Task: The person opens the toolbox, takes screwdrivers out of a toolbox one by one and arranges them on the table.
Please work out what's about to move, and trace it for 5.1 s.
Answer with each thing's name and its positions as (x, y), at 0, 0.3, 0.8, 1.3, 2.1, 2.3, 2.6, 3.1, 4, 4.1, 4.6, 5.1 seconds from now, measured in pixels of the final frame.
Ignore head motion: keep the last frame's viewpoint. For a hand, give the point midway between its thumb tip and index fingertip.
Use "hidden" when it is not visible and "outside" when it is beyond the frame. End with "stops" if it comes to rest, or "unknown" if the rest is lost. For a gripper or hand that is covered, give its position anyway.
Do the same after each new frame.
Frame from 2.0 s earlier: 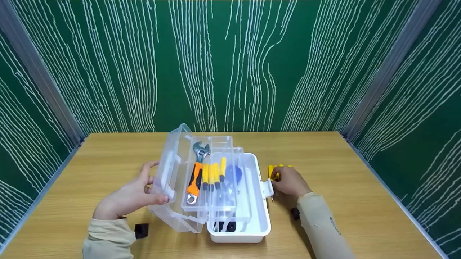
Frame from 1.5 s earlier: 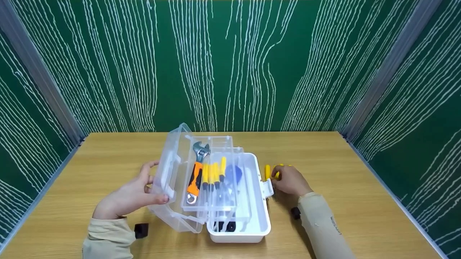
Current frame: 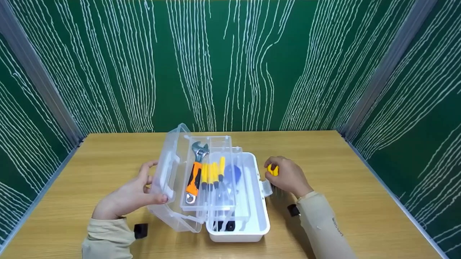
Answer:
yellow-handled screwdriver: (221, 174) (221, 174) (221, 174) (221, 174) (221, 174) (221, 174) (221, 174) (221, 174) (249, 176) stops
clear plastic toolbox lid: (170, 178) (170, 179) (169, 178) (168, 179) (170, 179) (170, 177) (174, 177) (182, 175) (183, 179) stops
left hand: (173, 176) (173, 176) (173, 170) (174, 167) (175, 165) (176, 164) (180, 163) (189, 159) (190, 163) (190, 164) stops
right hand: (274, 169) (272, 169) (270, 169) (269, 169) (269, 168) (269, 168) (267, 168) (259, 172) (249, 181) (248, 182) (247, 184) (246, 187)

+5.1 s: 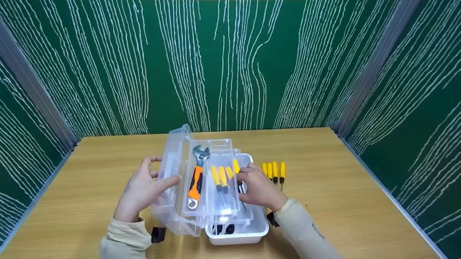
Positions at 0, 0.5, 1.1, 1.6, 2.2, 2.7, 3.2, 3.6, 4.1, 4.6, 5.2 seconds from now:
yellow-handled screwdriver: (238, 174) (238, 172) (240, 174) (246, 169) (256, 161) (264, 157) (270, 156) (280, 155) (285, 161) (289, 169) (289, 174)
right hand: (240, 186) (242, 189) (246, 182) (252, 175) (264, 167) (272, 162) (278, 159) (286, 157) (292, 160) (295, 167) (295, 172)

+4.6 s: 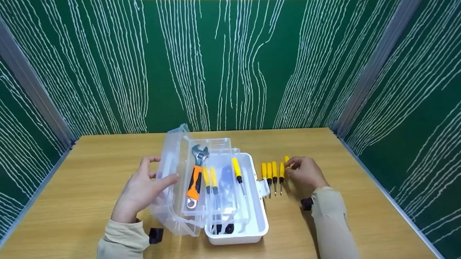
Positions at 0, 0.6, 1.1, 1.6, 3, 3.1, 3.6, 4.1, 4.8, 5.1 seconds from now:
right hand: (294, 168) (294, 173) (293, 176) (293, 176) (268, 163) (266, 163) (256, 170) (247, 177) (244, 182) (244, 182)

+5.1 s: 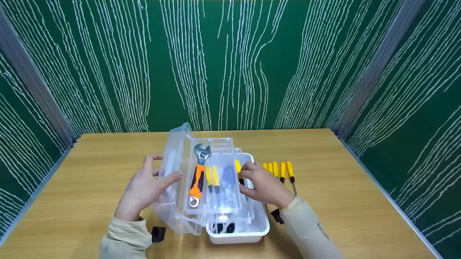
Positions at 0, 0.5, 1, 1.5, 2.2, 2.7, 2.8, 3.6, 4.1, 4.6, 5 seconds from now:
yellow-handled screwdriver: (241, 178) (241, 178) (241, 177) (238, 178) (237, 179) (237, 180) (237, 180) (240, 174) (246, 167) (257, 162) (266, 158)
right hand: (245, 181) (246, 178) (247, 179) (244, 182) (244, 185) (244, 185) (244, 185) (246, 179) (253, 173) (264, 167) (272, 163)

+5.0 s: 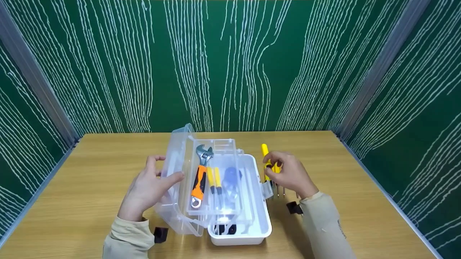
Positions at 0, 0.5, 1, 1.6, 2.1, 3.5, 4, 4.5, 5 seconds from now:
yellow-handled screwdriver: (268, 160) (275, 158) (289, 158) (298, 162) (300, 168) (301, 175) (300, 176) (301, 173) hidden
right hand: (274, 165) (281, 163) (294, 162) (302, 165) (305, 170) (306, 178) (305, 178) (302, 168) (295, 163)

